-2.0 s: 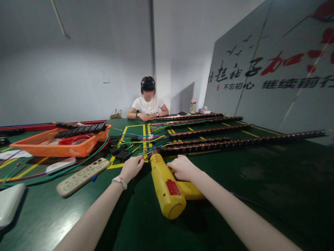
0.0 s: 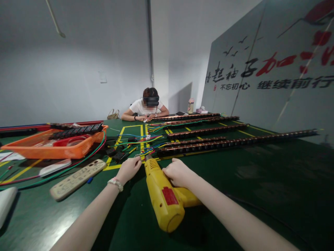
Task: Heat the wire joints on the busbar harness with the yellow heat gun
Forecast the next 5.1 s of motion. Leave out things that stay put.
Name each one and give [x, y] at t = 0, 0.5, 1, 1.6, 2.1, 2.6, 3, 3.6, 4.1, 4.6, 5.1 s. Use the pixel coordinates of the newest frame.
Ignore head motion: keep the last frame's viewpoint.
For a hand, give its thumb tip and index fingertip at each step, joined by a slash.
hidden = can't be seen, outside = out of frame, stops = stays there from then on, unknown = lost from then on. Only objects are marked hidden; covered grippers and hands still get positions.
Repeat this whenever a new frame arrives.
yellow heat gun: [165, 195] [162, 197] [168, 184] [165, 192] [162, 195] [169, 181] [169, 182] [162, 197] [167, 187] [171, 184] [165, 198]
right hand: [170, 178]/[167, 176] [168, 179]/[166, 177] [171, 171]/[171, 170] [169, 176]/[168, 175] [167, 179]/[165, 177] [174, 167]/[173, 166] [174, 168]/[171, 166] [166, 180]/[164, 177] [173, 172]/[169, 169] [175, 170]/[173, 169] [168, 181]/[165, 177]

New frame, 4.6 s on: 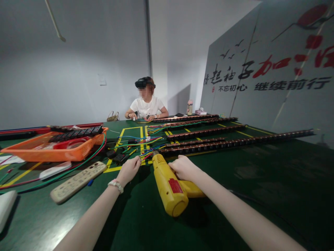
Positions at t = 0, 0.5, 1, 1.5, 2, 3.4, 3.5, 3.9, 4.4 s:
yellow heat gun: [171, 185] [165, 200] [161, 192] [170, 183] [160, 196] [166, 188] [163, 193] [161, 197] [170, 183]
right hand: [175, 171]/[173, 170] [168, 182]/[166, 179] [167, 177]/[165, 174] [175, 169]/[173, 168] [165, 180]/[163, 178] [170, 175]/[169, 173] [167, 179]/[166, 176] [166, 180]/[165, 178] [175, 170]/[174, 168]

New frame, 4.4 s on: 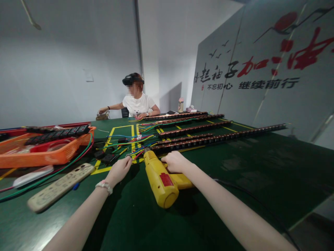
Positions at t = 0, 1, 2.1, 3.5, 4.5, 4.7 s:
yellow heat gun: [162, 179] [157, 192] [160, 185] [172, 183] [171, 186] [159, 194]
left hand: [132, 160]/[130, 166] [133, 160]/[130, 167] [132, 160]/[129, 166] [132, 161]/[127, 156] [131, 162]/[128, 157] [129, 163]/[128, 161]
right hand: [166, 167]/[165, 164] [161, 177]/[159, 175] [165, 172]/[164, 170] [175, 169]/[173, 169] [172, 170]/[168, 169] [160, 176]/[144, 160]

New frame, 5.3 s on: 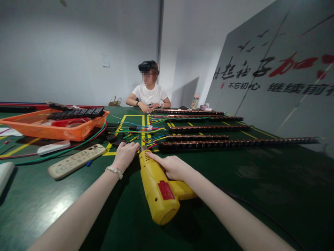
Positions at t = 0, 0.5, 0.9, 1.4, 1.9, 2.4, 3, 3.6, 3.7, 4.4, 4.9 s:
yellow heat gun: [160, 187] [160, 187] [159, 184] [170, 181] [171, 181] [160, 191] [159, 192] [159, 193] [163, 193] [175, 182] [178, 183]
left hand: [138, 147]/[137, 149] [138, 148]/[138, 149] [141, 154]/[137, 151] [141, 152]/[135, 153] [139, 152]/[135, 154] [135, 152]/[135, 155] [135, 153]/[135, 155] [136, 153]/[137, 153] stops
right hand: [164, 171]/[148, 153] [166, 170]/[149, 153] [167, 169]/[150, 150] [177, 167]/[161, 148] [176, 168]/[161, 148] [163, 175]/[147, 154] [164, 175]/[147, 154] [165, 175]/[148, 155] [166, 175]/[149, 155] [178, 166]/[165, 146] [177, 166]/[171, 164]

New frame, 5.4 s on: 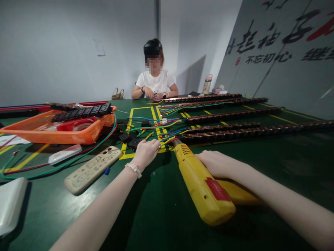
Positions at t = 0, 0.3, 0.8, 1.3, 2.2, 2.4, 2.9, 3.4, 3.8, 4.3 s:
yellow heat gun: [206, 184] [201, 184] [190, 188] [191, 185] [202, 177] [202, 177] [201, 177] [196, 177] [195, 175] [189, 182]
right hand: [199, 165]/[194, 164] [197, 166]/[191, 163] [188, 170]/[185, 166] [191, 168]/[188, 165] [203, 161]/[200, 160] [203, 161]/[199, 161] [205, 160]/[195, 159] [199, 164]/[192, 164] [199, 163]/[190, 162] [191, 168]/[184, 166]

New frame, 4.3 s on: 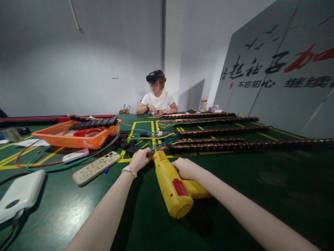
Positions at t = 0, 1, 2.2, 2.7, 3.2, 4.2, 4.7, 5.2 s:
yellow heat gun: [174, 185] [182, 181] [184, 179] [180, 181] [172, 184] [182, 179] [184, 180] [175, 187]
right hand: [176, 172]/[172, 171] [185, 167]/[180, 168] [188, 167]/[184, 168] [185, 169]/[181, 170] [177, 171]/[175, 171] [185, 167]/[183, 167] [188, 168]/[183, 167] [178, 173]/[176, 172]

